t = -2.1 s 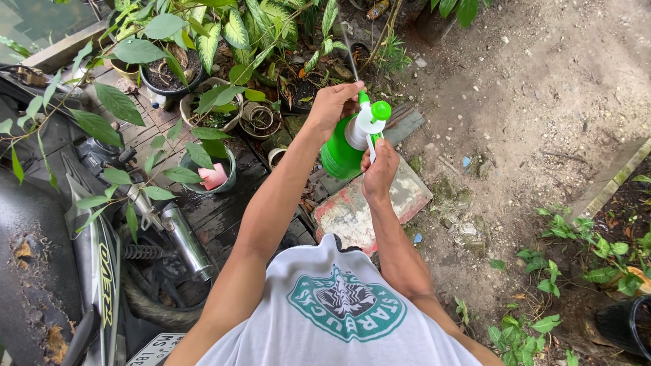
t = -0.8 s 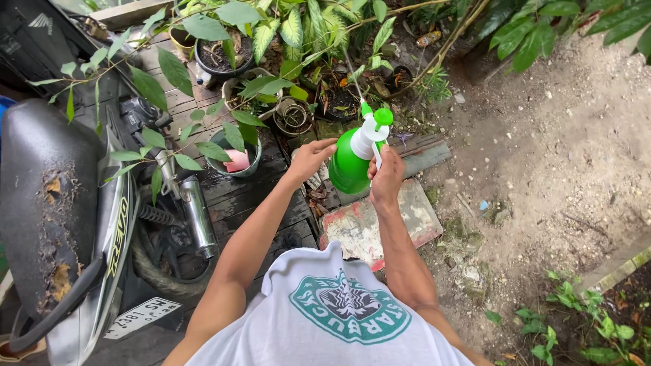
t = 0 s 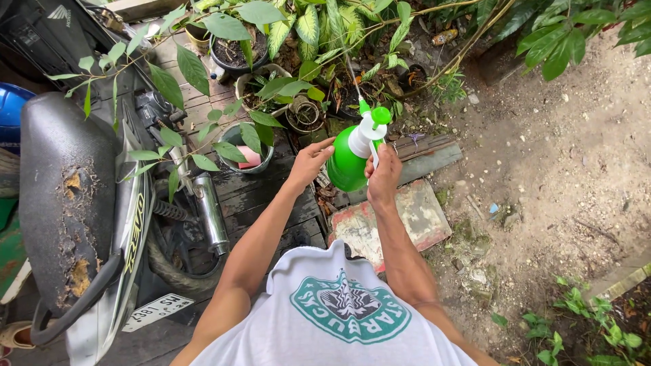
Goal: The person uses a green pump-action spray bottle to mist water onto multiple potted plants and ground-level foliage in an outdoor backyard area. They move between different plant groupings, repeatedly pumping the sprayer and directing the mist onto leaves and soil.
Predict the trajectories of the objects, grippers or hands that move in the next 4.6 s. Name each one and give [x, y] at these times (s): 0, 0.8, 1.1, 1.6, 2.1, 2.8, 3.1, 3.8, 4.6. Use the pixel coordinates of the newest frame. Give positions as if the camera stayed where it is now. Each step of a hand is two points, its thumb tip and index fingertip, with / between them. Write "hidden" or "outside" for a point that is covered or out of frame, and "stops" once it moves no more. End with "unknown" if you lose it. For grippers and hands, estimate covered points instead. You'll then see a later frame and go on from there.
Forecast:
green pump spray bottle: [354, 150] [340, 143] [339, 147] [352, 199] [380, 243] [434, 294] [446, 301] [437, 296] [432, 293]
left hand: [335, 146]/[335, 137] [316, 152]/[316, 145] [315, 155]/[315, 147] [357, 187]/[344, 178] [397, 241]/[384, 224] [450, 282]/[435, 264] [462, 295]/[446, 274] [448, 278]/[439, 272] [441, 276]/[437, 271]
right hand: [385, 144]/[372, 158] [369, 137]/[357, 151] [371, 139]/[357, 155] [350, 201]/[354, 205] [381, 251]/[384, 251] [441, 302]/[439, 296] [469, 309]/[449, 305] [451, 292]/[446, 301] [446, 295]/[439, 302]

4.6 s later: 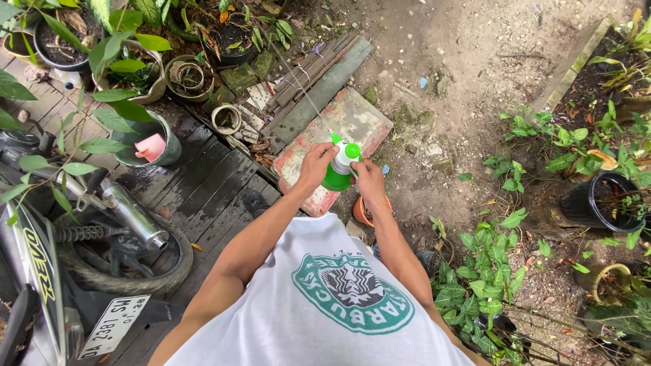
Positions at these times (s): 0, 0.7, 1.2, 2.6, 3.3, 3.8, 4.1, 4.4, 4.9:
green pump spray bottle: [340, 168] [340, 161] [345, 147] [225, 109] [166, 217] [159, 234] [162, 261] [177, 296] [180, 293]
left hand: [337, 148]/[336, 147] [332, 137]/[335, 136] [299, 138]/[308, 149] [172, 134]/[213, 125] [159, 270]/[181, 234] [112, 276]/[106, 272] [121, 288]/[144, 283] [139, 339]/[160, 327] [159, 360]/[173, 332]
right hand: [351, 163]/[351, 173] [362, 151]/[352, 161] [398, 144]/[379, 156] [394, 33]/outside [164, 159]/[183, 186] [148, 233]/[169, 221] [158, 257]/[170, 242] [171, 297]/[177, 285] [171, 315]/[177, 301]

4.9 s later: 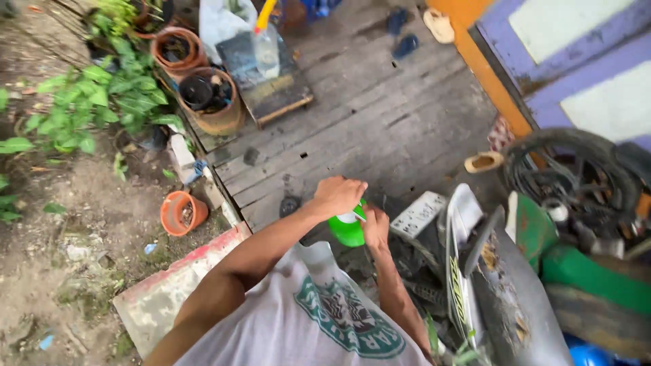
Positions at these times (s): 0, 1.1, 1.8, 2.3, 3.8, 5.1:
green pump spray bottle: [348, 223] [262, 128] [218, 82] [167, 85] [72, 228] [44, 206]
left hand: [367, 184]/[356, 197] [260, 63]/[255, 85] [184, 13]/[191, 41] [112, 51]/[140, 79] outside/[32, 273] [88, 332]/[102, 325]
right hand: [364, 206]/[359, 213] [287, 120]/[284, 130] [238, 72]/[242, 84] [172, 78]/[185, 82] [57, 219]/[81, 208] [22, 179]/[37, 187]

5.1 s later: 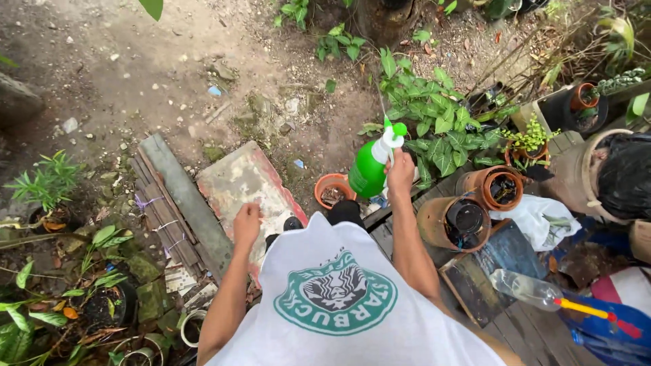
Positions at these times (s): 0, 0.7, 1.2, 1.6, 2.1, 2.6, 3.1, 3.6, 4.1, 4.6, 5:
green pump spray bottle: [373, 163] [351, 115] [347, 77] [330, 48] outside outside outside outside outside outside outside
left hand: [257, 206]/[261, 210] [266, 131]/[267, 136] [318, 71]/[316, 74] [286, 34]/[285, 41] outside outside outside outside outside outside outside
right hand: [398, 149]/[390, 157] [372, 101]/[366, 108] [359, 65]/[356, 74] [343, 41]/[338, 48] outside outside outside outside outside outside outside

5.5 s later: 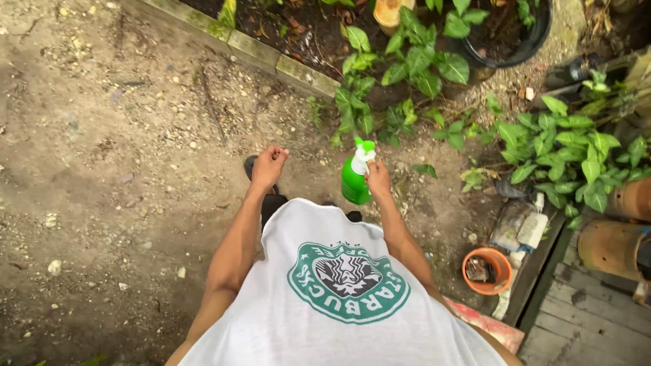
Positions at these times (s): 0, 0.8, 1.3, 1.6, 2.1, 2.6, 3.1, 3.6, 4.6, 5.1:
green pump spray bottle: [357, 176] [422, 213] [436, 200] [426, 189] [418, 219] [403, 223] [401, 222] [399, 217] [381, 191] [416, 215]
left hand: [286, 152]/[285, 157] [353, 182]/[346, 181] [387, 181]/[375, 179] [407, 167]/[395, 183] [410, 186]/[395, 183] [397, 192]/[381, 185] [397, 191]/[383, 186] [388, 188]/[372, 185] [368, 165]/[353, 164] [404, 185]/[390, 184]
right hand: [370, 161]/[366, 169] [449, 208]/[440, 213] [478, 197]/[467, 201] [477, 196]/[462, 197] [462, 256]/[449, 247] [445, 261]/[432, 253] [441, 259]/[431, 250] [443, 242]/[432, 236] [428, 210]/[414, 207] [460, 251]/[448, 241]

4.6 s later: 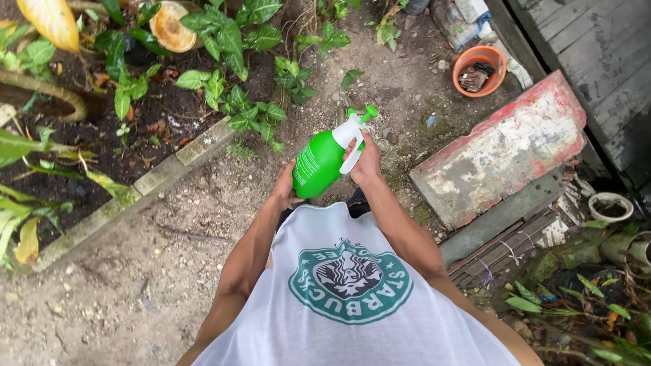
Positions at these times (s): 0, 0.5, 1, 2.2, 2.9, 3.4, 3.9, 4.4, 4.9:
green pump spray bottle: [324, 159] [361, 143] [376, 127] [452, 23] outside outside outside outside outside
left hand: [295, 157]/[291, 165] [330, 136]/[326, 143] [341, 125]/[336, 129] [417, 37]/[408, 60] outside outside outside outside outside
right hand: [364, 129]/[354, 140] [412, 128]/[396, 134] [424, 106]/[409, 117] outside outside outside outside outside outside

